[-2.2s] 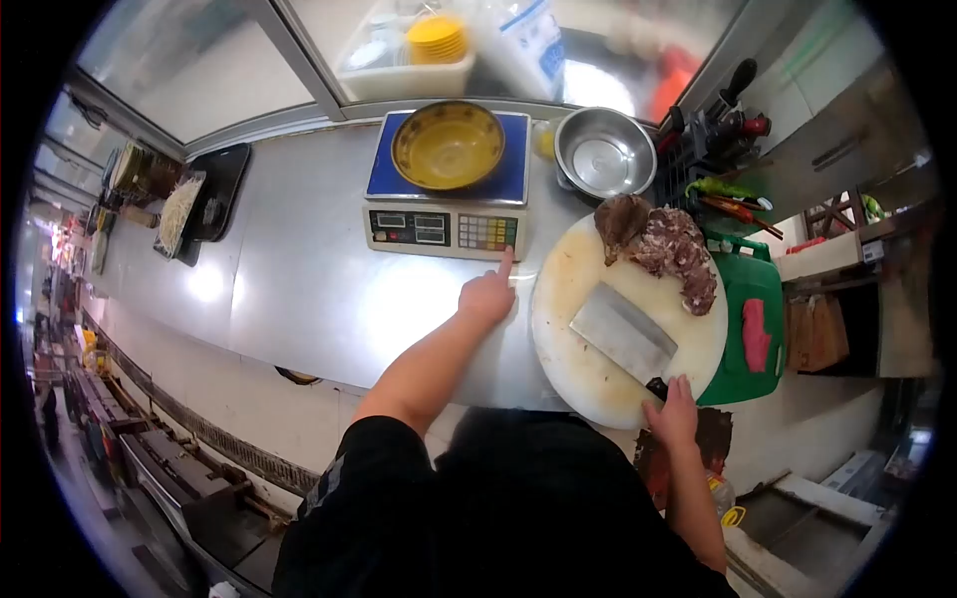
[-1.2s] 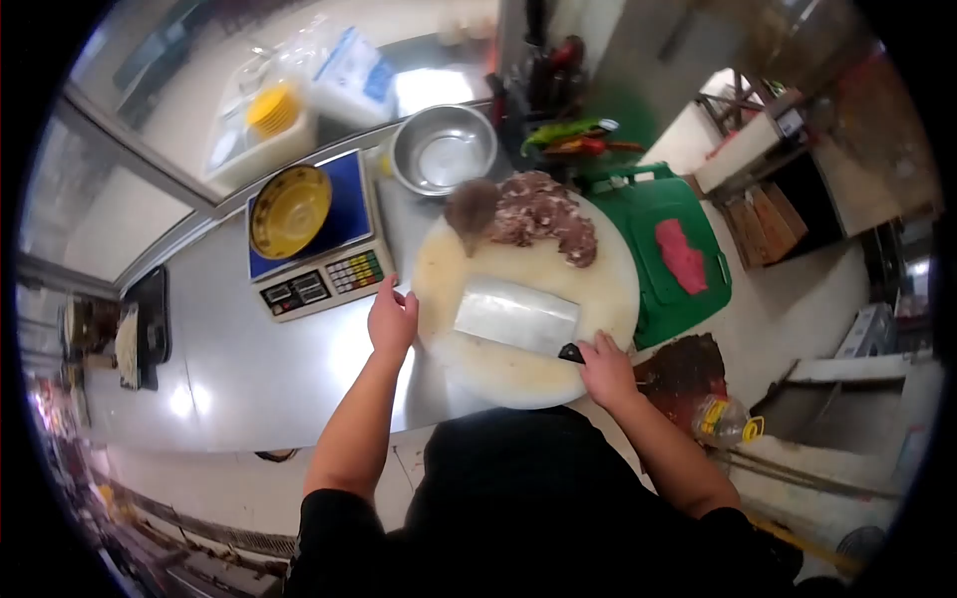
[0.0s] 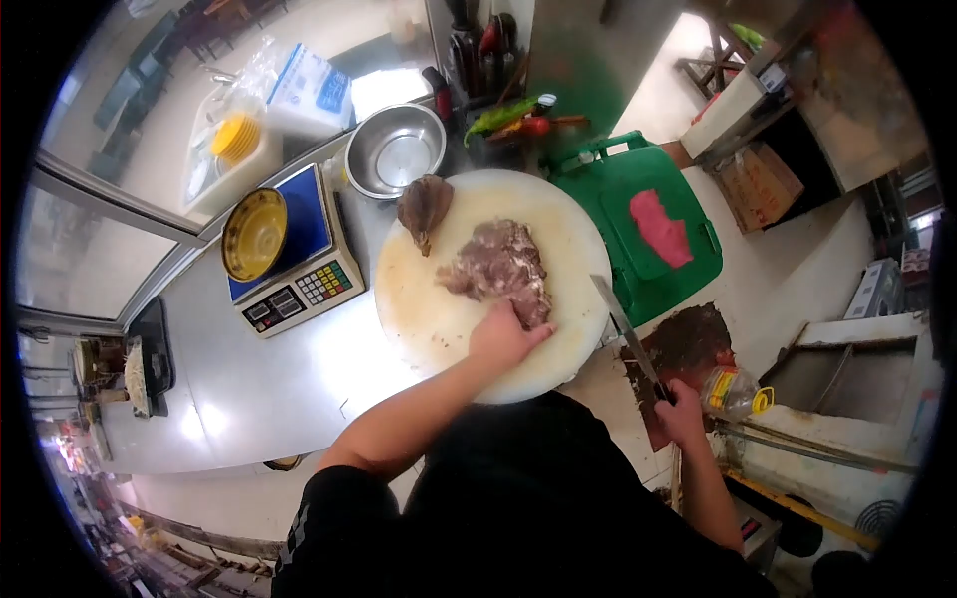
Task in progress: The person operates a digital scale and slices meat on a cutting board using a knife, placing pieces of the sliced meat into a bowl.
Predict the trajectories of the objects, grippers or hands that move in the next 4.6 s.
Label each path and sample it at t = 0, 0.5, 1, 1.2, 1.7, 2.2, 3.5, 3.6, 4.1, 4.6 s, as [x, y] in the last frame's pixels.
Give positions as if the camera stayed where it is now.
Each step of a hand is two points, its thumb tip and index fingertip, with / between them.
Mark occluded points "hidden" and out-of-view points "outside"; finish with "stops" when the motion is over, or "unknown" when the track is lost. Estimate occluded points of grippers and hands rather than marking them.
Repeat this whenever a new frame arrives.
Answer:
steel cleaver with black handle: [622, 324] [589, 307] [585, 307] [586, 303] [584, 305] [584, 302] [519, 338] [515, 335] [494, 322] [478, 311]
large marbled slab of meat: [501, 269] [517, 284] [517, 287] [510, 292] [508, 300] [509, 302] [511, 289] stops
left hand: [544, 328]/[510, 311] [499, 304]/[472, 267] [491, 306]/[471, 269] [486, 308]/[473, 268] [486, 314]/[473, 266] [477, 295]/[486, 250] [496, 355]/[463, 320] [492, 359]/[466, 323] [479, 356]/[466, 326] [477, 354]/[473, 330]
right hand: [658, 403]/[662, 396] [621, 379]/[627, 383] [616, 380]/[620, 378] [616, 377]/[621, 376] [614, 378]/[617, 375] [614, 376]/[618, 374] [588, 377]/[593, 396] [584, 373]/[594, 393] [546, 358]/[560, 378] [527, 338]/[551, 374]

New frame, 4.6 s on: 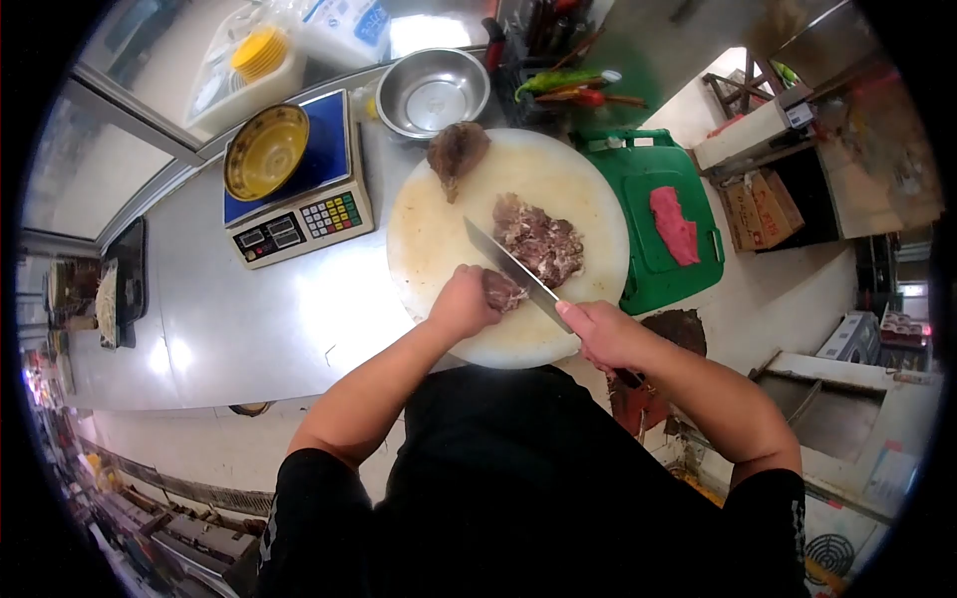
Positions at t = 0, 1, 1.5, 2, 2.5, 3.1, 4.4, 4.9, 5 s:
steel cleaver with black handle: [513, 265] [479, 240] [502, 271] [561, 340] [583, 334] [557, 298] [541, 292] [510, 267] [505, 264]
large marbled slab of meat: [537, 248] [535, 243] [541, 247] [541, 247] [548, 257] [532, 273] stops
small cut chunk of meat: hidden hidden [494, 299] [399, 249] [416, 248] stops
left hand: [493, 312]/[491, 287] [497, 320]/[486, 284] [486, 317]/[482, 285] [451, 253]/[452, 201] [516, 267]/[527, 220] [513, 320]/[486, 273] stops
right hand: [560, 301]/[574, 342] [521, 276]/[537, 307] [545, 316]/[560, 331] [609, 386]/[620, 379] [626, 394]/[625, 399] [605, 352]/[603, 374] [590, 339]/[594, 359] [554, 312]/[569, 338] [545, 306]/[560, 329]

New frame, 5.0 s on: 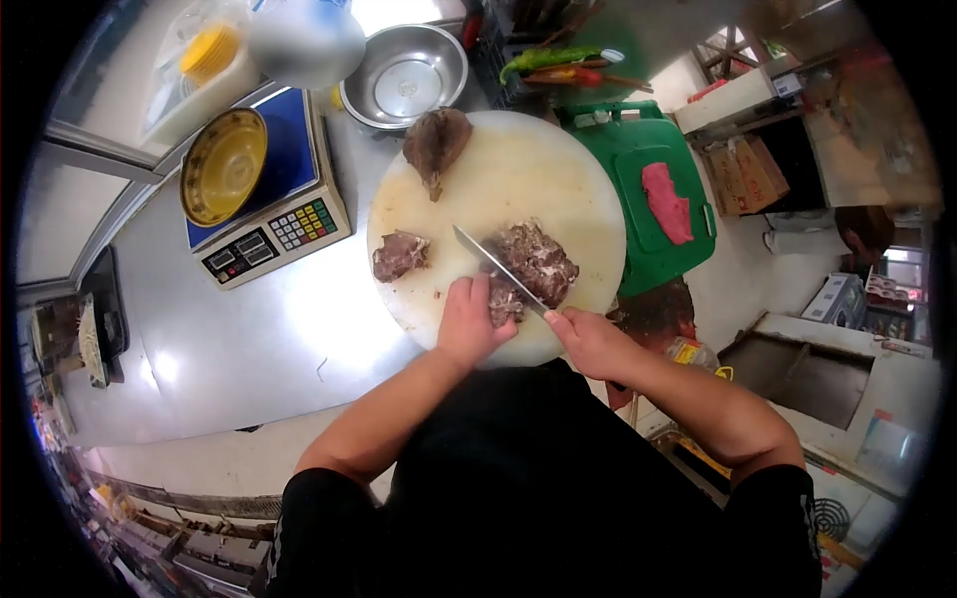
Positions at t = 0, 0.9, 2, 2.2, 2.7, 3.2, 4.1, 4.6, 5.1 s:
steel cleaver with black handle: [501, 269] [555, 261] [545, 333] [547, 302] [546, 279] [547, 287] [551, 315] [549, 306] [550, 304]
large marbled slab of meat: [528, 266] [554, 218] [566, 186] stops
small cut chunk of meat: [399, 256] [399, 256] [451, 266] [452, 269] [430, 249] [217, 144] [228, 181] stops
fatty cut chunk of meat: hidden [474, 311] [510, 266] [519, 236] [515, 221] [515, 221] [525, 225] [237, 155] [242, 152]
left hand: [509, 320]/[487, 273] [455, 324]/[473, 278] [442, 286]/[439, 246] [445, 293]/[440, 254] [434, 266]/[411, 238] [224, 151]/[204, 143] [527, 250]/[525, 203] [245, 165]/[216, 133] [393, 250]/[385, 212]
right hand: [548, 314]/[562, 333] [598, 302]/[607, 312] [594, 380]/[601, 381] [589, 354]/[595, 359] [589, 334]/[595, 345] [587, 340]/[590, 343] [587, 368]/[594, 357] [592, 360]/[595, 351] [593, 358]/[597, 353]

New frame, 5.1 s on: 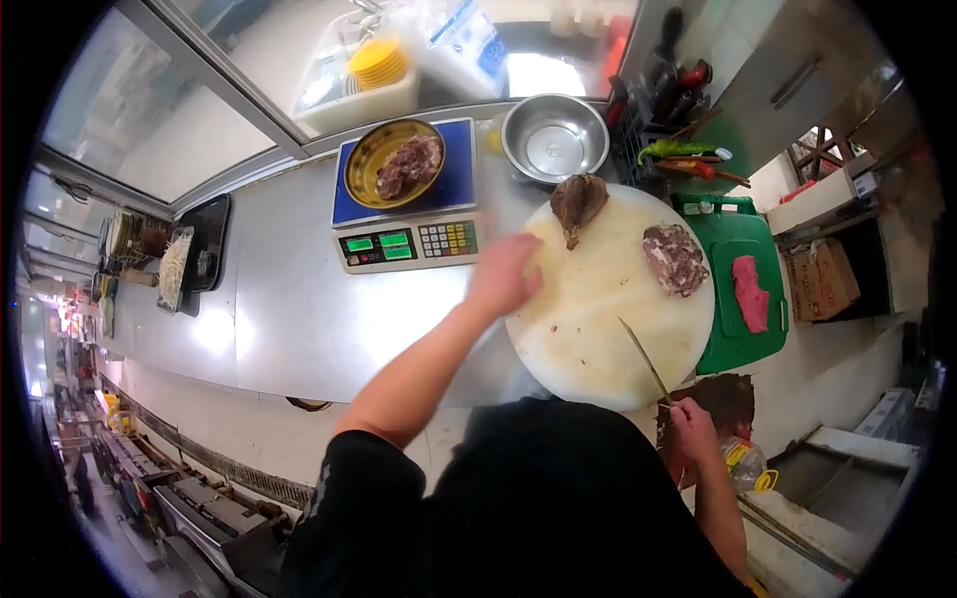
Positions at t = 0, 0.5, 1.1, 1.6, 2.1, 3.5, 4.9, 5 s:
steel cleaver with black handle: [644, 357] [645, 357] [666, 351] [688, 382] [675, 365] [677, 350] [643, 332] [640, 325]
large marbled slab of meat: [674, 259] [674, 259] [674, 259] [685, 266] [636, 308] [606, 339] stops
left hand: [535, 276]/[537, 244] [554, 330]/[562, 305] [617, 308]/[619, 278] [707, 281]/[691, 239] [637, 333]/[630, 277] [610, 380]/[628, 314] [616, 362]/[633, 326] [618, 361]/[634, 323]
right hand: [671, 410]/[674, 408] [674, 410]/[676, 410] [682, 406]/[677, 420] [694, 433]/[685, 451] [686, 423]/[677, 439] [690, 399]/[678, 417] [674, 386]/[663, 391] [670, 377]/[659, 385]

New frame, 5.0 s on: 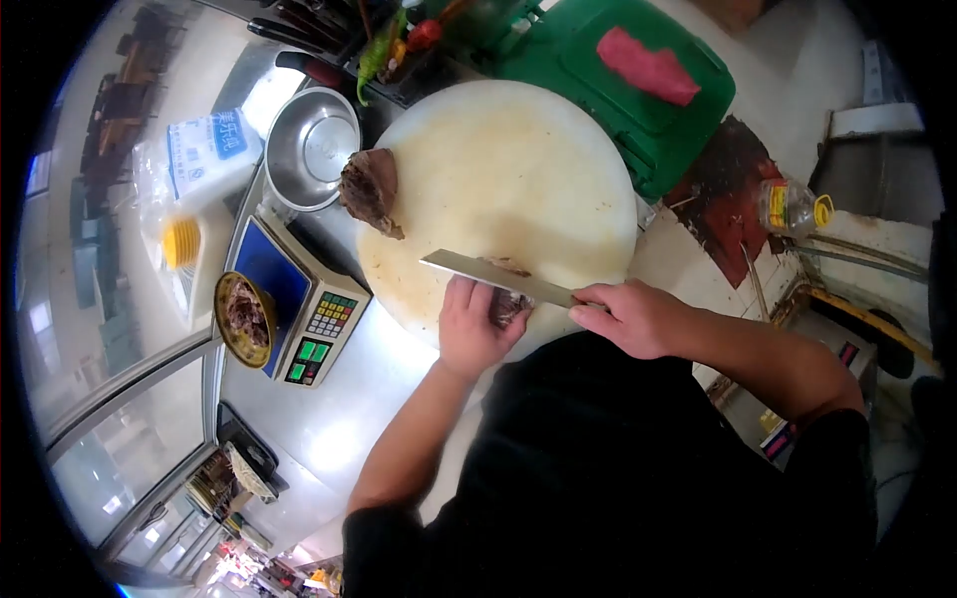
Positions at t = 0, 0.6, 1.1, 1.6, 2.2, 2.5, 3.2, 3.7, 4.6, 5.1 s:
steel cleaver with black handle: [499, 278] [513, 272] [514, 269] [526, 274] [530, 280] [535, 304] [479, 275] [469, 268] [526, 296] [524, 300]
large marbled slab of meat: [504, 296] [511, 295] [514, 294] [515, 297] [520, 309] [512, 320] stops
right hand: [576, 311]/[583, 310] [583, 307]/[586, 308] [577, 301]/[579, 309] [584, 305]/[592, 321] [598, 321]/[605, 321] [609, 350]/[613, 343] [542, 313]/[561, 312] [528, 308]/[548, 308] [602, 335]/[611, 331] [596, 343]/[612, 340]

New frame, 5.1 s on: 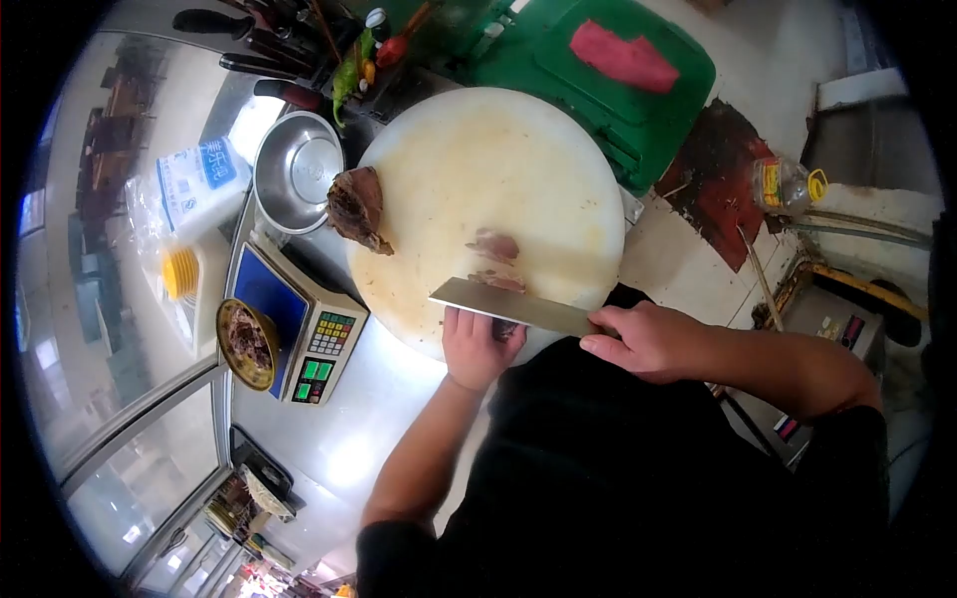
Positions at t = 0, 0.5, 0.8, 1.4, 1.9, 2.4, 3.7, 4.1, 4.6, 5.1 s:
steel cleaver with black handle: [511, 306] [468, 288] [485, 291] [466, 277] [512, 313] [494, 299] [492, 287] [499, 285] [565, 226] [578, 234]
large marbled slab of meat: [502, 326] [503, 318] [505, 319] [504, 314] [503, 330] [503, 321] [508, 316] [505, 314] [454, 291] [419, 161]
left hand: [518, 319]/[498, 289] [519, 320]/[493, 291] [520, 319]/[494, 293] [517, 319]/[492, 291] [517, 322]/[496, 293] [519, 320]/[498, 292] [524, 321]/[493, 290] [523, 325]/[487, 291] [474, 306]/[416, 258] [447, 195]/[389, 172]
right hand: [586, 344]/[604, 338] [532, 315]/[557, 318] [546, 321]/[571, 323] [525, 300]/[549, 307] [590, 347]/[605, 337] [563, 331]/[586, 326] [547, 311]/[577, 321] [562, 313]/[583, 314] [629, 268]/[638, 299] [632, 246]/[624, 289]

